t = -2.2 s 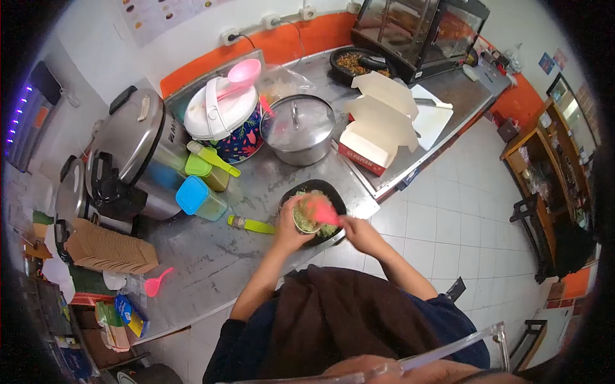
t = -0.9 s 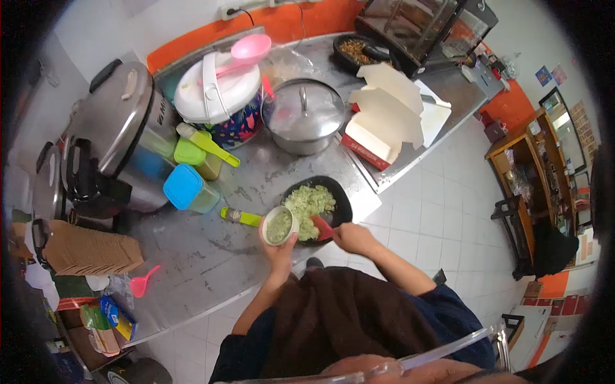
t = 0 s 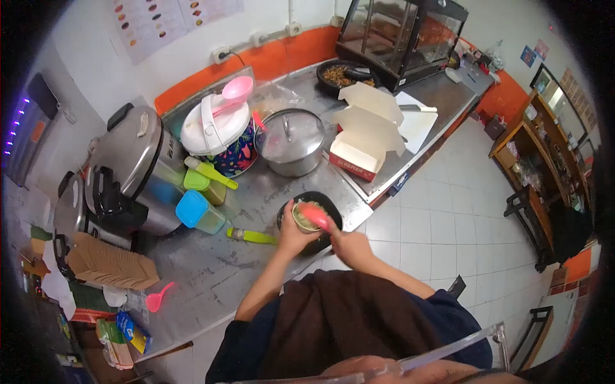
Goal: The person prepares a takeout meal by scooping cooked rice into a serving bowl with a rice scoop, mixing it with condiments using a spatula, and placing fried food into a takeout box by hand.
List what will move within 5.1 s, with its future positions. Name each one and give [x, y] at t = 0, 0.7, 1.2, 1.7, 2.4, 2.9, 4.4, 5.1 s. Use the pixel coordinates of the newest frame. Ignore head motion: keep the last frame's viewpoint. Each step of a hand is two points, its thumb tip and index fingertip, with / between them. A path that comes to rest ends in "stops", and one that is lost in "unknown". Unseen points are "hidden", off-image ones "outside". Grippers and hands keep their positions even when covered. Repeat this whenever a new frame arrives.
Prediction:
small white bowl: [307, 218] [298, 218] [306, 217] [302, 219] [280, 212] [315, 196] [256, 235] [271, 223]
pink rice scoop: [315, 215] [332, 219] [326, 223] [313, 226] [307, 229] [357, 214] [317, 216] [304, 206]
left hand: [318, 233]/[291, 200] [305, 234]/[290, 203] [309, 233]/[302, 202] [303, 236]/[294, 205] [288, 228]/[270, 197] [320, 213]/[298, 186] [264, 238]/[253, 236] [279, 223]/[269, 223]
right hand: [337, 241]/[330, 217] [343, 232]/[337, 232] [338, 231]/[329, 236] [323, 235]/[319, 242] [324, 241]/[322, 246] [335, 188]/[313, 189] [331, 220]/[334, 216] [324, 210]/[313, 201]

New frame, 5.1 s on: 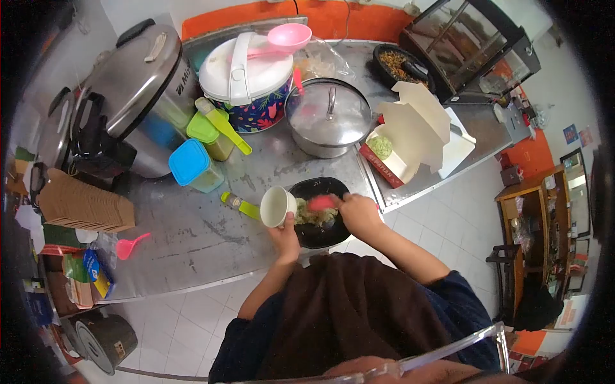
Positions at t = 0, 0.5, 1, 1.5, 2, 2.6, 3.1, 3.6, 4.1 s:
small white bowl: [278, 207] [282, 208] [283, 206] [285, 205] [326, 214] [328, 212] [296, 197] stops
pink rice scoop: [323, 203] [326, 209] [332, 212] [326, 221] [354, 211] [340, 225] [319, 210] [333, 211] [333, 229]
left hand: [289, 212]/[275, 206] [297, 212]/[275, 206] [298, 210]/[272, 206] [296, 208]/[279, 203] [323, 233]/[317, 197] [334, 232]/[323, 197] [312, 206]/[284, 191] stops
right hand: [342, 214]/[333, 198] [344, 228]/[333, 211] [347, 226]/[346, 215] [332, 230]/[331, 232] [361, 225]/[355, 217] [352, 238]/[348, 230] [335, 221]/[335, 214] [343, 227]/[344, 217] [347, 232]/[347, 221]

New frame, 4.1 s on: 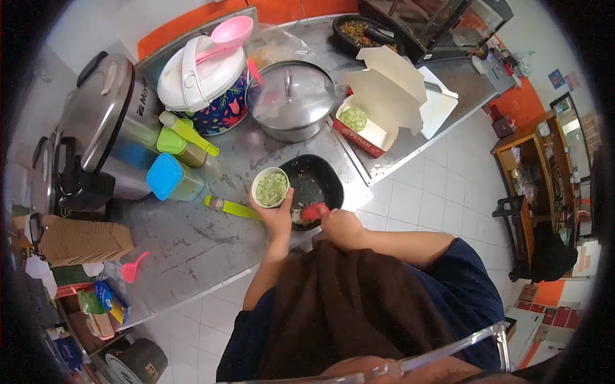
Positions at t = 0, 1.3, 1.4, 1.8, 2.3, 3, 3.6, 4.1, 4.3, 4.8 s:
small white bowl: [271, 188] [301, 190] [305, 189] [304, 187] [305, 184] [266, 189] [261, 190] [260, 191] [266, 187] [269, 185]
pink rice scoop: [314, 212] [315, 181] [315, 189] [329, 186] [316, 190] [310, 177] [303, 188] [310, 193] [307, 170] [318, 185]
left hand: [288, 191]/[254, 186] [315, 205]/[287, 173] [320, 204]/[293, 174] [318, 204]/[294, 171] [311, 200]/[297, 166] [282, 193]/[253, 186] [275, 193]/[249, 187] [275, 192]/[247, 188] [283, 189]/[249, 185] [289, 187]/[251, 183]
right hand: [331, 213]/[328, 202] [347, 205]/[334, 182] [349, 210]/[332, 187] [351, 196]/[347, 186] [331, 201]/[328, 208] [325, 199]/[324, 191] [316, 204]/[313, 190] [325, 204]/[324, 198] [324, 185]/[320, 171] [331, 192]/[333, 189]

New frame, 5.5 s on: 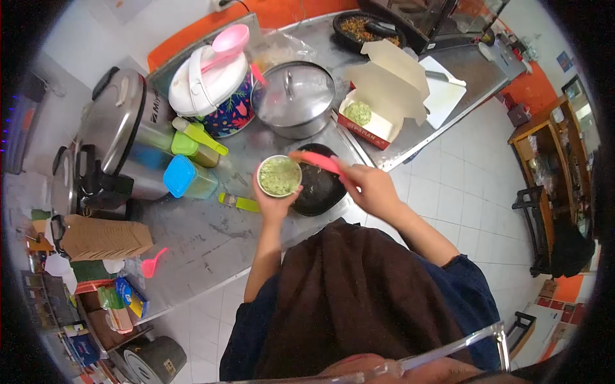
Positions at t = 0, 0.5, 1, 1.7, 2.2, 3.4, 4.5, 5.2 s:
small white bowl: [280, 177] [291, 172] [283, 152] [291, 147] [276, 152] [401, 121] [380, 61] [295, 175]
pink rice scoop: [320, 161] [314, 163] [319, 136] [317, 146] [312, 150] [331, 179] stops
left hand: [299, 188]/[260, 165] [312, 188]/[277, 156] [314, 172]/[266, 139] [308, 167]/[284, 130] [296, 168]/[272, 138] [387, 112]/[380, 79] [328, 142]/[326, 140] [291, 192]/[285, 187]
right hand: [347, 182]/[336, 165] [345, 186]/[335, 164] [350, 165]/[343, 136] [341, 155]/[337, 171] [328, 164]/[317, 175] [429, 100]/[407, 94] [389, 63]/[394, 41] [398, 137]/[405, 138]

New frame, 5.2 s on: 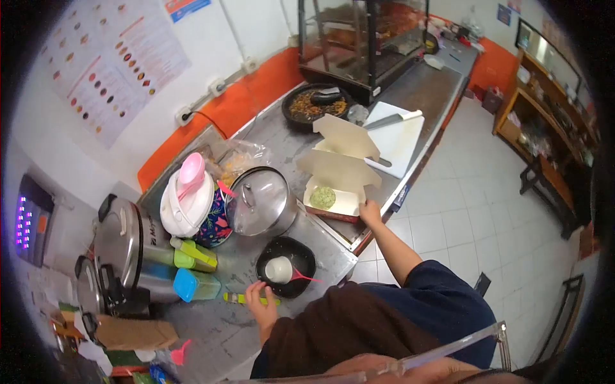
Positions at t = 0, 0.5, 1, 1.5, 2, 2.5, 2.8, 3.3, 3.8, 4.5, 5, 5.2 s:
red and white takeout box: [335, 195] [443, 210] [488, 201] [473, 138] [444, 107] [439, 90] stops
red and white takeout box: [343, 142] [343, 142] [350, 176] [402, 111] [416, 75] stops
clear plastic glove: [357, 114] [357, 114] [357, 114] [357, 114] [357, 114] [359, 112] [363, 110] [434, 76] [450, 58] [433, 30] [423, 34] [421, 16]
sliding glass display door: hidden hidden hidden [391, 42] [391, 42] [391, 42] [391, 42] [391, 42] [391, 42] [399, 33] [394, 35] [391, 31]
left hand: [269, 289]/[264, 285] [328, 166]/[312, 157] [324, 171]/[319, 177] [388, 106]/[387, 113] [408, 93]/[403, 91] [369, 111]/[361, 100] [371, 105]/[367, 101] [449, 86]/[450, 83] [454, 72]/[454, 70] [435, 75]/[430, 70] [428, 70]/[425, 67] [428, 74]/[424, 71]
right hand: [364, 203]/[372, 201] [470, 218]/[464, 220] [508, 207]/[503, 210] [493, 135]/[490, 138] [464, 96]/[462, 99] [455, 81]/[453, 79] [452, 77]/[449, 76] [443, 73]/[436, 74] [461, 52]/[449, 50] [429, 20]/[427, 22] [420, 28]/[417, 28] [418, 12]/[416, 11]

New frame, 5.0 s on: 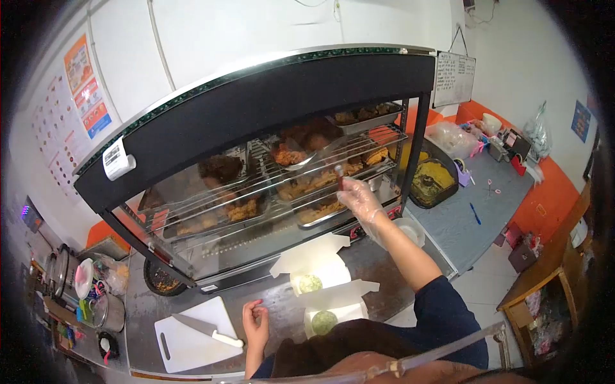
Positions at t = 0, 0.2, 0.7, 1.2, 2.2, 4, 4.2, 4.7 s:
clear plastic glove: [358, 200] [353, 157] [336, 144] [322, 133] [358, 185] [325, 129] [323, 131] [376, 137]
sliding glass display door: [283, 197] [234, 208] stops
left hand: [264, 311]/[259, 304] [254, 318]/[249, 311] [229, 332]/[224, 328] [230, 330]/[225, 325] [307, 314]/[302, 294] [307, 321]/[305, 309] [308, 321]/[306, 308] [308, 316]/[305, 302]
right hand: [347, 190]/[349, 181] [333, 151]/[336, 144] [281, 119]/[286, 107] [294, 126]/[299, 109] [331, 184]/[333, 157] [317, 129]/[319, 120] [308, 130]/[308, 120] [362, 137]/[359, 125]

